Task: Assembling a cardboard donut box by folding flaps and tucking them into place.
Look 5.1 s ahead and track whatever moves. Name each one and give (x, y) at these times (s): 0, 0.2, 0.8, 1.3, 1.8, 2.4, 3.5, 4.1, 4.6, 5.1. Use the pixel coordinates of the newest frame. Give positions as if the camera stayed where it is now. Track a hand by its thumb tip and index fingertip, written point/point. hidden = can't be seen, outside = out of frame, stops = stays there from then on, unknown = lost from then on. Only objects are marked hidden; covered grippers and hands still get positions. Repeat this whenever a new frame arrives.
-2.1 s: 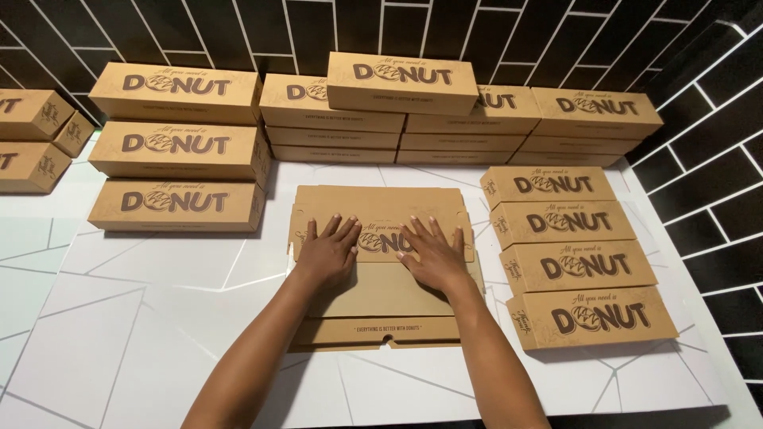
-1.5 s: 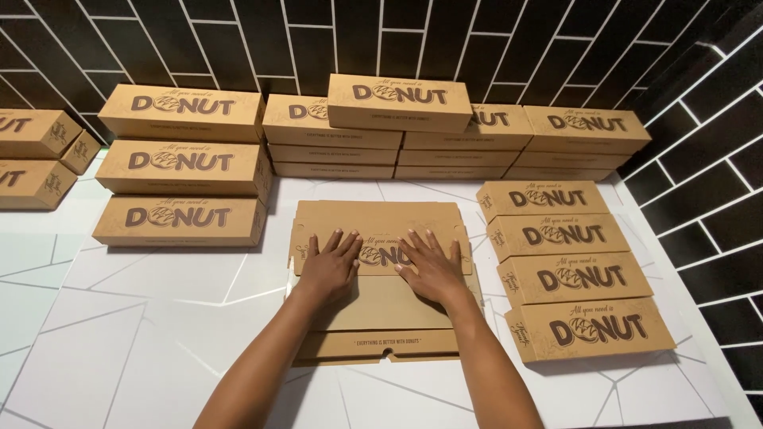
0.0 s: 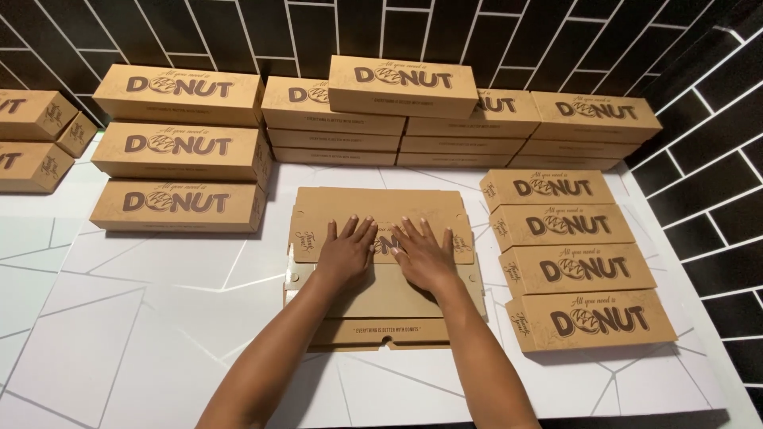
left hand: (371, 248)/(375, 227) (362, 247)/(366, 228) (371, 245)/(377, 226) (371, 251)/(369, 229) (333, 299)/(328, 269) (325, 272)/(319, 263) (353, 307)/(359, 285) (368, 303)/(374, 288) (376, 306)/(381, 289) (362, 302)/(365, 286)
right hand: (394, 248)/(392, 228) (405, 250)/(405, 229) (399, 248)/(396, 228) (395, 253)/(393, 232) (438, 284)/(436, 272) (446, 271)/(449, 261) (413, 306)/(418, 281) (399, 307)/(397, 287) (391, 305)/(389, 291) (403, 301)/(403, 286)

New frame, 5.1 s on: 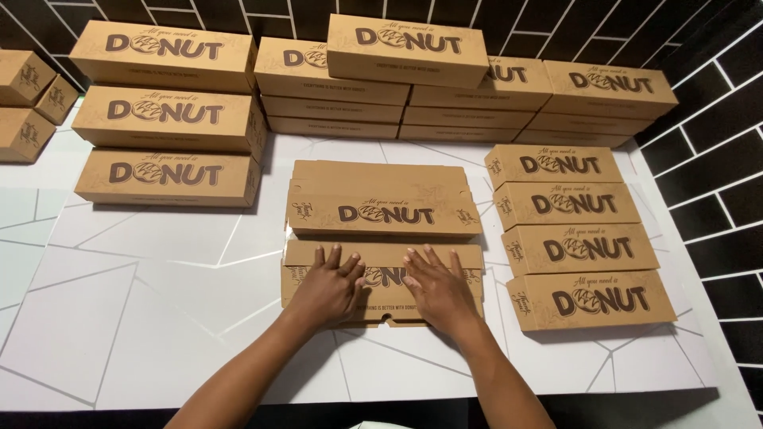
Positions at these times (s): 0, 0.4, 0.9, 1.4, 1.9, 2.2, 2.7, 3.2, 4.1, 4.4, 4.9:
left hand: (361, 281)/(364, 264) (347, 278)/(351, 264) (369, 279)/(373, 261) (368, 280)/(372, 264) (338, 279)/(342, 264) (378, 278)/(381, 263) (344, 277)/(348, 261) (340, 274)/(346, 261) (354, 276)/(357, 262) (367, 276)/(373, 261) (371, 275)/(374, 259)
right hand: (403, 280)/(403, 265) (424, 278)/(420, 264) (390, 282)/(388, 267) (393, 282)/(393, 266) (433, 279)/(430, 265) (383, 281)/(381, 266) (418, 275)/(417, 260) (428, 275)/(427, 260) (415, 276)/(413, 261) (397, 280)/(393, 262) (388, 277)/(383, 260)

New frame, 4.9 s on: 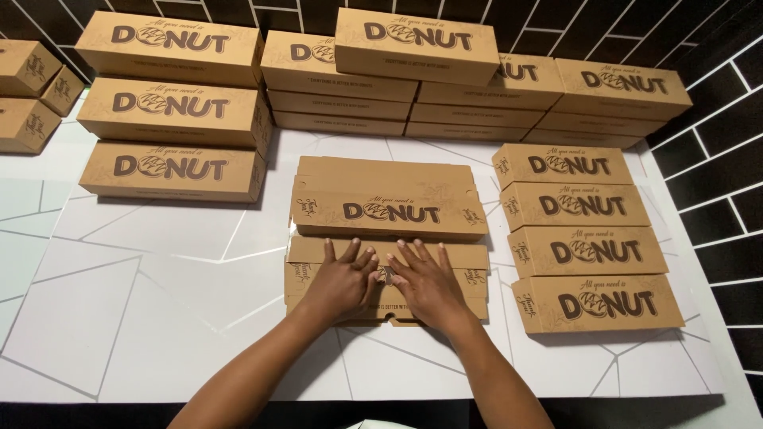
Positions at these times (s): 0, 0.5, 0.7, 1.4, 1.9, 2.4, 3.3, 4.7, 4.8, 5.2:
left hand: (374, 274)/(378, 258) (340, 268)/(341, 253) (375, 276)/(379, 260) (365, 272)/(367, 259) (331, 262)/(332, 247) (329, 258)/(331, 251) (313, 256)/(325, 238) (360, 233)/(364, 201) (363, 230)/(373, 201) (373, 191)/(388, 174)
right hand: (392, 277)/(387, 259) (427, 278)/(425, 261) (389, 283)/(385, 261) (388, 279)/(385, 260) (431, 273)/(429, 255) (444, 269)/(441, 254) (446, 268)/(454, 238) (423, 295)/(416, 275) (423, 289)/(407, 273) (429, 273)/(406, 256)

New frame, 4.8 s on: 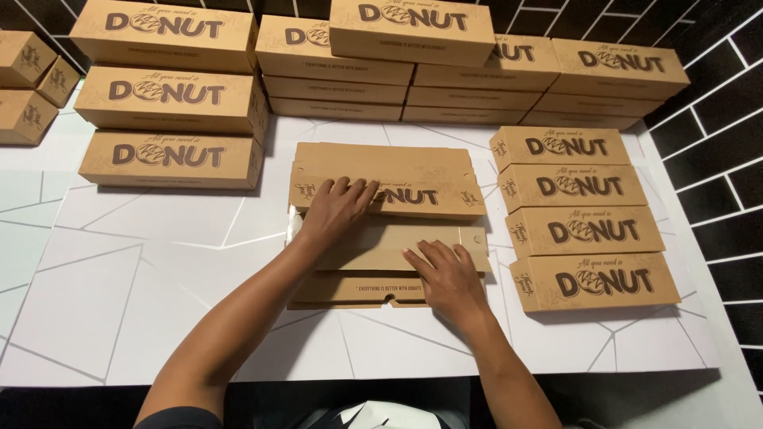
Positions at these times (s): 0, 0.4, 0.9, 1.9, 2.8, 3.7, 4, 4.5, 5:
left hand: (362, 215)/(371, 186) (372, 176)/(386, 158) (368, 213)/(377, 211) (385, 282)/(380, 249) (341, 205)/(344, 188) (360, 205)/(360, 185) (367, 203)/(370, 185) (382, 209)/(384, 189) (345, 202)/(346, 183)
right hand: (422, 272)/(406, 256) (428, 256)/(405, 240) (428, 266)/(431, 279) (428, 236)/(429, 218) (420, 211)/(429, 192) (416, 208)/(417, 190) (411, 207)/(410, 191) (397, 210)/(398, 192) (426, 210)/(426, 193)

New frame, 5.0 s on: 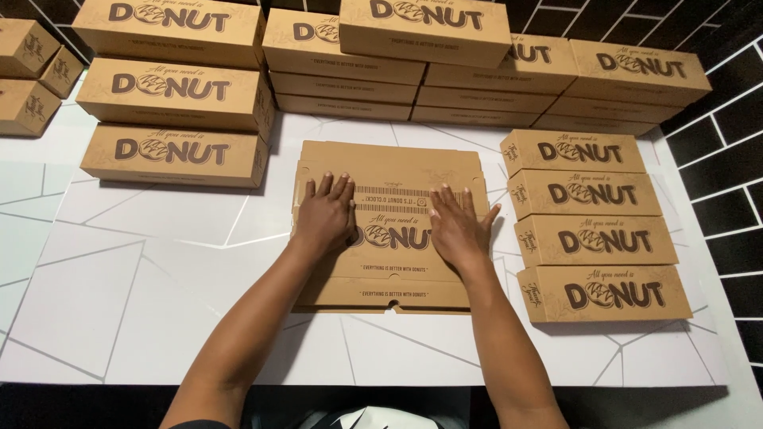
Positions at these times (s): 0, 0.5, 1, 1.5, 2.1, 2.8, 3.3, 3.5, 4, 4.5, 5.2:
left hand: (350, 202)/(352, 182) (348, 201)/(353, 184) (377, 206)/(381, 188) (367, 207)/(368, 185) (344, 203)/(344, 181) (357, 202)/(359, 181) (340, 195)/(342, 177) (367, 203)/(369, 184) (339, 200)/(341, 182) (348, 202)/(352, 183) (343, 269)/(345, 232)
right hand: (433, 213)/(434, 195) (440, 213)/(437, 197) (405, 211)/(401, 194) (410, 213)/(409, 196) (424, 215)/(426, 196) (416, 214)/(419, 193) (436, 215)/(437, 196) (410, 214)/(410, 194) (439, 217)/(441, 198) (424, 215)/(423, 198) (439, 247)/(447, 221)

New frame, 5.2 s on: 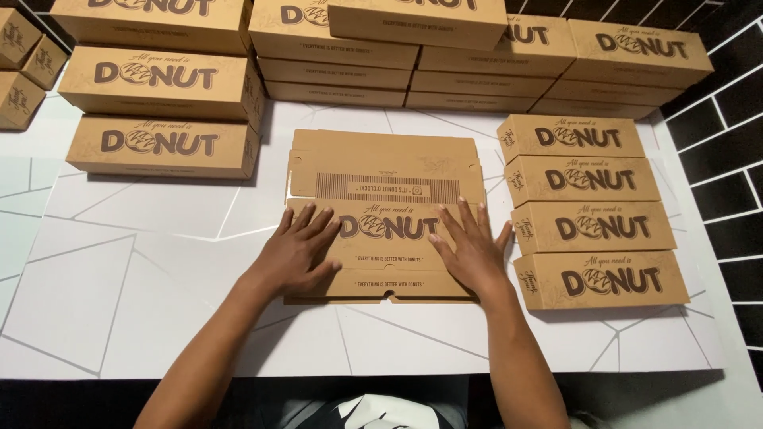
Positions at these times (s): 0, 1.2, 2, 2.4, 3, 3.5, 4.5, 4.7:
flat brown cardboard donut box blank: (386, 220) (387, 222) (386, 216) (381, 208) (374, 209) (375, 193) stops
left hand: (337, 260)/(338, 223) (316, 276)/(311, 240) (295, 190)/(292, 199) (293, 169)/(288, 163) (365, 295)/(368, 251) (370, 259)/(368, 245) (410, 241)/(419, 230) (440, 237)/(450, 221)
right hand: (433, 236)/(442, 209) (485, 266)/(461, 240) (500, 180)/(504, 172) (464, 212)/(484, 179) (474, 298)/(452, 256) (477, 256)/(469, 230) (454, 260)/(465, 243) (454, 259)/(464, 246)

